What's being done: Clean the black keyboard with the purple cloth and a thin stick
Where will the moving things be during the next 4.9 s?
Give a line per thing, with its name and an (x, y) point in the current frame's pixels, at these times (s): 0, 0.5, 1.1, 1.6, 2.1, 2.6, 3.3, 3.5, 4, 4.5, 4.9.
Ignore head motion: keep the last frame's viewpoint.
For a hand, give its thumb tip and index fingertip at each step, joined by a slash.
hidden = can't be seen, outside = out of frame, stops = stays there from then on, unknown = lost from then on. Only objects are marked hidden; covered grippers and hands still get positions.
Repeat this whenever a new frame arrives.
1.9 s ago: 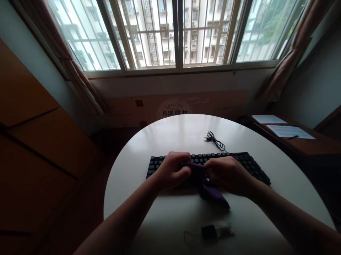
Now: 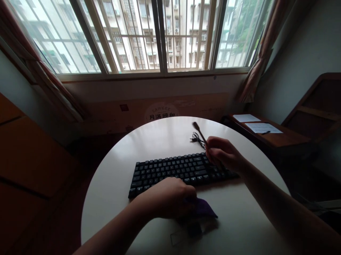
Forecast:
purple cloth: (197, 209) (196, 210) (186, 209) stops
thin stick brush: (206, 142) (224, 124) (217, 131) (233, 143) (232, 151) (232, 146) (232, 136) (236, 134) (234, 138) (238, 139) (219, 133)
left hand: (190, 208)/(194, 205) (191, 207)/(187, 205) (130, 145)/(134, 149) (134, 145)/(136, 150) (139, 146)/(140, 152) (142, 146)/(142, 150) (142, 147)/(143, 150) (144, 148)/(145, 150) (153, 152)/(154, 154) (156, 155)/(156, 157) (153, 152)/(155, 156)
right hand: (208, 151)/(209, 153) (228, 128)/(224, 128) (221, 136)/(217, 130) (239, 143)/(234, 143) (236, 150)/(233, 152) (237, 146)/(234, 148) (243, 140)/(237, 138) (247, 138)/(245, 137) (243, 138)/(236, 137) (238, 134)/(235, 136) (215, 127)/(213, 127)

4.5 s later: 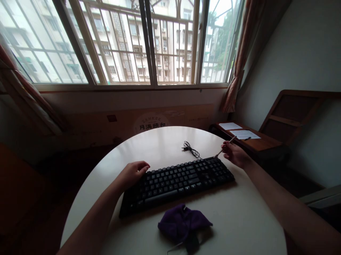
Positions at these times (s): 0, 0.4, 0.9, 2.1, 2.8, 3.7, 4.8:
thin stick brush: (225, 147) (209, 142) (212, 144) (209, 142) (207, 144) (204, 146) (201, 148)
right hand: (225, 142)/(223, 144) (205, 136)/(203, 136) (208, 137)/(206, 140) (207, 137)/(205, 139) (205, 142)/(203, 141) (201, 149)/(200, 139) (202, 151)/(196, 142)

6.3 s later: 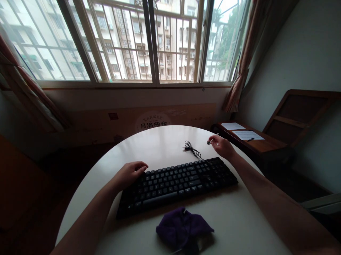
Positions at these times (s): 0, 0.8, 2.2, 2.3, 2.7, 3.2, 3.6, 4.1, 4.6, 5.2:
thin stick brush: (213, 140) (247, 157) (216, 169) (218, 168) (215, 169) (219, 168) (235, 165) (223, 168) (217, 171) (219, 167)
right hand: (212, 142)/(209, 140) (239, 162)/(237, 161) (225, 177)/(216, 167) (226, 177)/(217, 167) (223, 178)/(215, 168) (226, 177)/(219, 167) (238, 172)/(232, 163) (230, 175)/(222, 166) (225, 179)/(217, 169) (228, 177)/(219, 166)

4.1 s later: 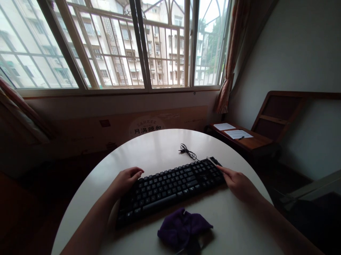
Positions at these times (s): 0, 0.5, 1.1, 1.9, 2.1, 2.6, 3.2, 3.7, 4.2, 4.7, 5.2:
thin stick brush: (218, 167) (212, 170) (214, 166) (216, 168) (228, 163) (225, 166) (235, 172) (239, 171) (232, 166) (244, 183) (252, 176)
left hand: (143, 173)/(144, 174) (143, 173)/(144, 174) (142, 173)/(144, 174) (142, 174)/(144, 174) (142, 173)/(144, 174) (144, 174)/(145, 175) (150, 176)/(149, 177) stops
right hand: (224, 173)/(216, 165) (220, 177)/(212, 169) (223, 175)/(214, 165) (223, 175)/(216, 168) (232, 169)/(226, 162) (228, 168)/(224, 163) (237, 174)/(230, 170) (245, 176)/(237, 170) (232, 167)/(225, 165) (251, 187)/(240, 182) (261, 182)/(251, 176)

